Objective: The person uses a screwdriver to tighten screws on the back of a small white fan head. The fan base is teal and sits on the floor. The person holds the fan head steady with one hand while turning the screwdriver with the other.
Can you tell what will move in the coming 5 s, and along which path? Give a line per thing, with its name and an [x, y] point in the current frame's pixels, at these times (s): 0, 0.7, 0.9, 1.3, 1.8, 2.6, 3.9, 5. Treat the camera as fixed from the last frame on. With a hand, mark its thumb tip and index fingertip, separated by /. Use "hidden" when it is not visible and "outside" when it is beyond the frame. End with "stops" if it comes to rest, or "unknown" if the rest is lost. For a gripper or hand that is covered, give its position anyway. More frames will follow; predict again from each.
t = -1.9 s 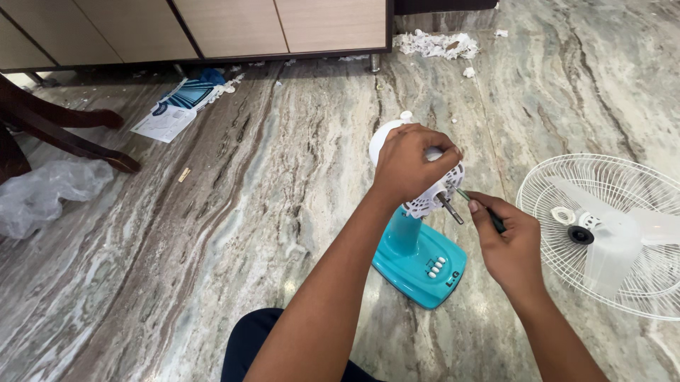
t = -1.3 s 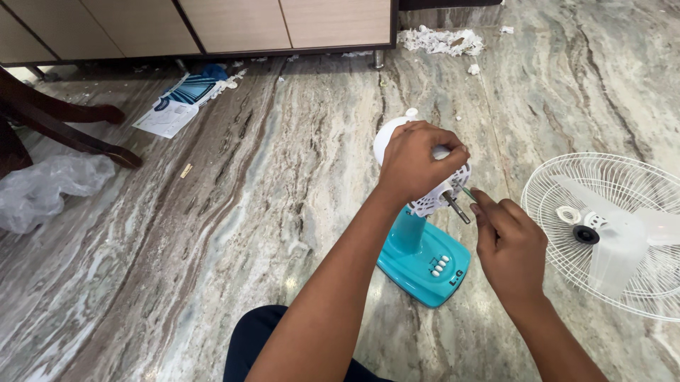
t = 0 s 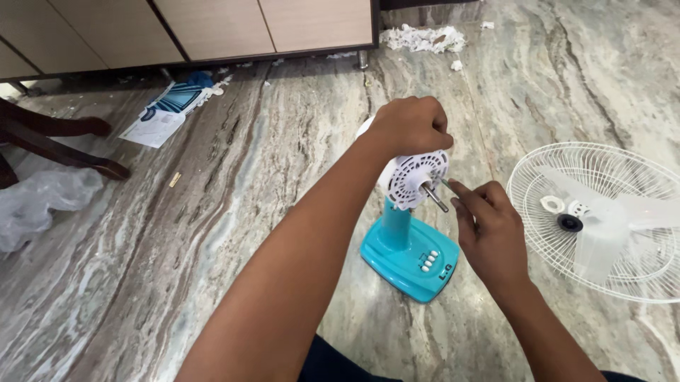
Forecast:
green-handled screwdriver: [450, 187] [458, 190] [456, 186] [454, 190] [454, 190] [448, 184] [462, 194] [463, 192]
left hand: [443, 146]/[436, 137] [460, 139]/[444, 145] [461, 136]/[443, 146] [459, 136]/[443, 146] [459, 134]/[444, 144] [458, 135]/[442, 147] [459, 132]/[443, 152] [456, 119]/[441, 153]

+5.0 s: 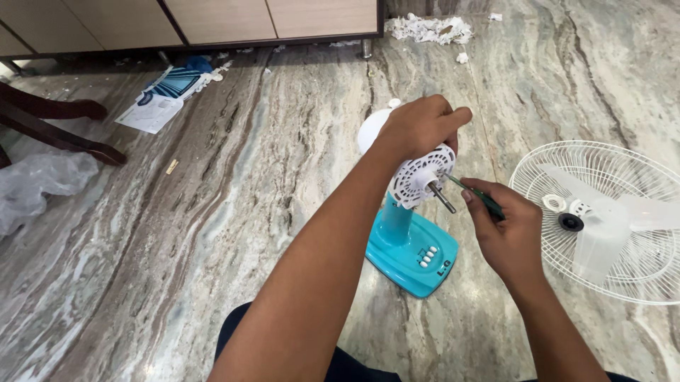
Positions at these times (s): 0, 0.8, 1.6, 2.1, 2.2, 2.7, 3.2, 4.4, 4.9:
green-handled screwdriver: [472, 191] [468, 191] [461, 186] [463, 187] [462, 187] [462, 186] [470, 191] [458, 182] [458, 181]
left hand: [467, 116]/[450, 151] [469, 118]/[450, 150] [465, 120]/[449, 152] [467, 121]/[449, 152] [467, 121]/[449, 151] [437, 146]/[439, 137] [427, 152]/[432, 135] stops

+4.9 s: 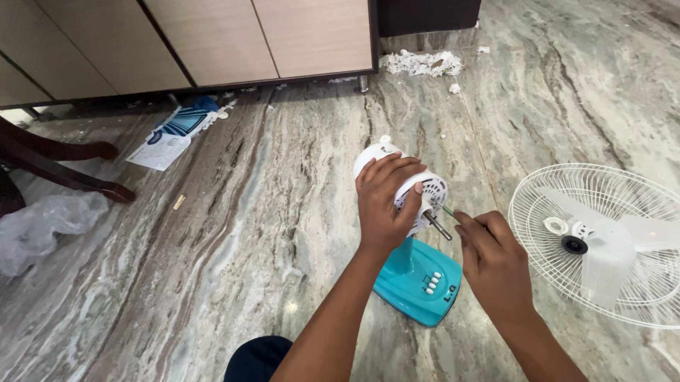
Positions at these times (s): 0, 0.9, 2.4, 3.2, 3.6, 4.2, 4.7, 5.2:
green-handled screwdriver: [453, 214] [454, 216] [463, 224] [459, 219] [461, 224] stops

